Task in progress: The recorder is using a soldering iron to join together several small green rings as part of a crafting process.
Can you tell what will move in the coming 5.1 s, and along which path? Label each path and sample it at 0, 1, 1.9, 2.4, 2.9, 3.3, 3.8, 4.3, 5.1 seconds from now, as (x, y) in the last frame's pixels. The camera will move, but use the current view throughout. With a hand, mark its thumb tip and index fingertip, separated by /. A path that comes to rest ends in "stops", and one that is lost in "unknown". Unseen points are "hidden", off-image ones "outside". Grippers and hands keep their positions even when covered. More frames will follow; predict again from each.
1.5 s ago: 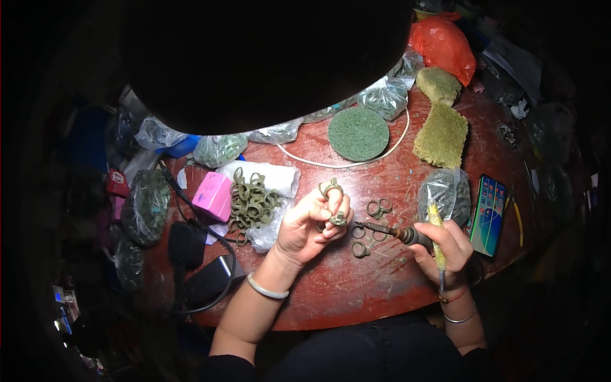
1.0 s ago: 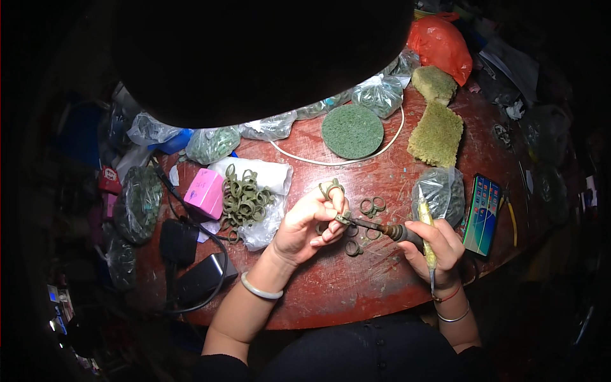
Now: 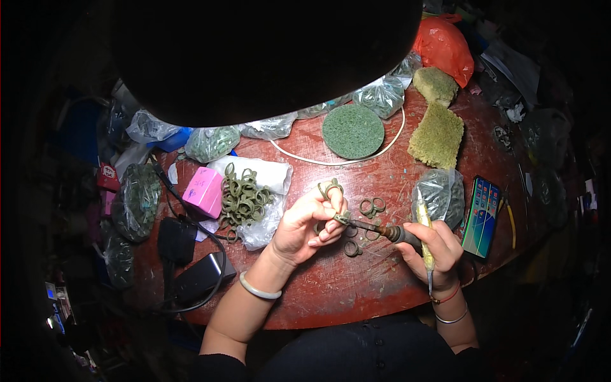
soldering iron: (391, 233) hidden (392, 233) (397, 233) (397, 236) (391, 241) (399, 236) (403, 229) (400, 229)
small green ring: (343, 217) (341, 217) (344, 222) (344, 223) (336, 222) (336, 229) (337, 226) (344, 216) (335, 206)

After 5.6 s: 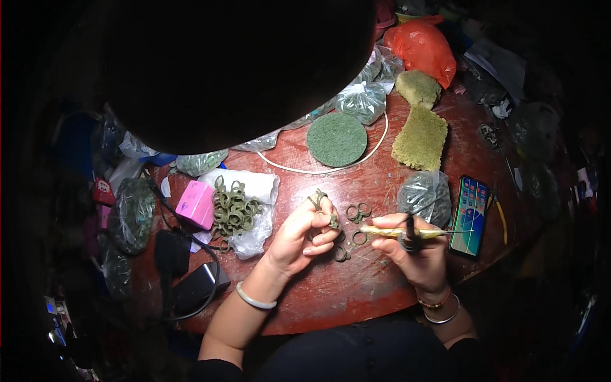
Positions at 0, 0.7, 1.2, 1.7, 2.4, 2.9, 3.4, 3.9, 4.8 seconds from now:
soldering iron: (411, 237) (402, 232) (400, 235) (378, 243) (384, 240) (416, 230) (390, 232) stops
yellow-handled craft knife: (403, 233) (395, 225) (414, 232) (394, 236) (394, 232) (432, 231) (419, 237) (414, 238) (414, 238)
left hand: (324, 219)/(324, 215) (333, 221)/(330, 220) (320, 216)/(325, 212) (325, 216)/(325, 215) (323, 213)/(322, 213) (321, 212)/(320, 207) (321, 216)/(329, 201) (323, 218)/(327, 206) (321, 212)/(327, 201)
right hand: (380, 243)/(380, 225) (372, 238)/(371, 225) (379, 239)/(379, 221) (369, 245)/(362, 225) (369, 241)/(366, 224) (396, 228)/(401, 215) (387, 244)/(403, 225) stops

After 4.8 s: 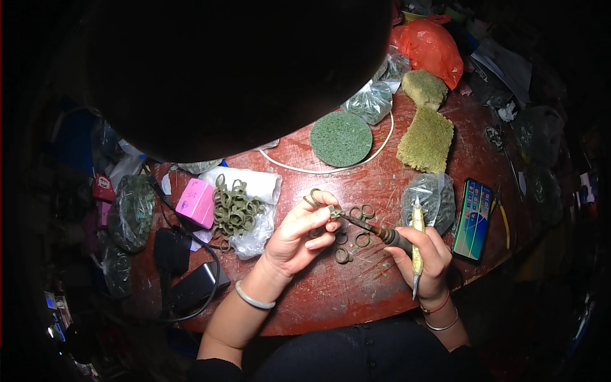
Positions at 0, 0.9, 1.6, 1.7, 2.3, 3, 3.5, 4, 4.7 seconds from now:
small green ring: (341, 238) (341, 238) (344, 210) stops
left hand: (323, 213)/(329, 202) (333, 215)/(325, 217) (342, 215)/(339, 214) (340, 214)/(341, 211) (339, 215)/(343, 204) (342, 217)/(343, 211) stops

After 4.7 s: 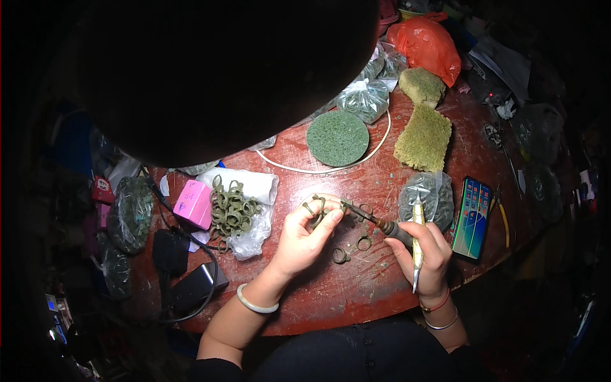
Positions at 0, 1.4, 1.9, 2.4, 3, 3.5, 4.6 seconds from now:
small green ring: (318, 201) (330, 212) (322, 198) stops
small green ring: (343, 207) hidden (332, 195) (333, 195) (334, 196) (336, 196) (338, 201)
small green ring: hidden (351, 219) (328, 214) (332, 217) stops
left hand: (339, 214)/(344, 212) (355, 237)/(350, 223) (328, 211)/(336, 206) (336, 212)/(341, 207) stops

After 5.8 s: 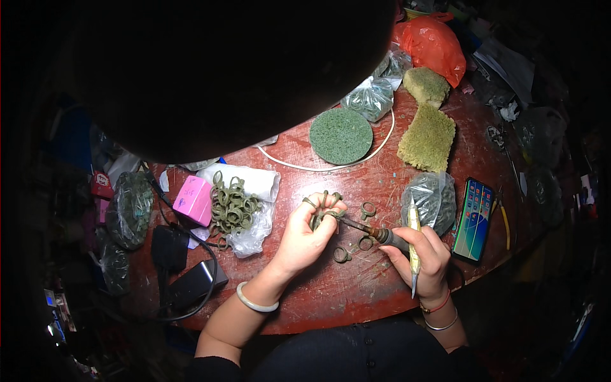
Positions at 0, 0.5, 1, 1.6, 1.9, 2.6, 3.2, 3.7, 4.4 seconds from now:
soldering iron: (383, 235) (383, 235) (383, 235) (389, 237) (383, 239) (394, 234) stops
yellow-handled craft knife: (413, 241) (413, 241) (413, 241) (419, 242) (416, 242) (425, 240) stops
small green ring: (325, 198) (324, 198) (325, 198) (327, 202) (328, 204) (233, 177) hidden hidden hidden
small green ring: (341, 255) (341, 255) (341, 255) (341, 255) (341, 255) (341, 255) (341, 255) (341, 255) (344, 212)
left hand: (337, 210)/(342, 207) (337, 210)/(342, 208) (337, 210)/(342, 209) (334, 213)/(340, 212) (334, 214)/(342, 215) (253, 196)/(253, 186) (208, 189)/(209, 207) (244, 201)/(227, 205) (345, 227)/(349, 211)
right hand: (385, 248)/(399, 231) (385, 248)/(399, 231) (385, 248)/(399, 231) (389, 248)/(404, 231) (386, 251)/(400, 234) (395, 244)/(411, 229) stops

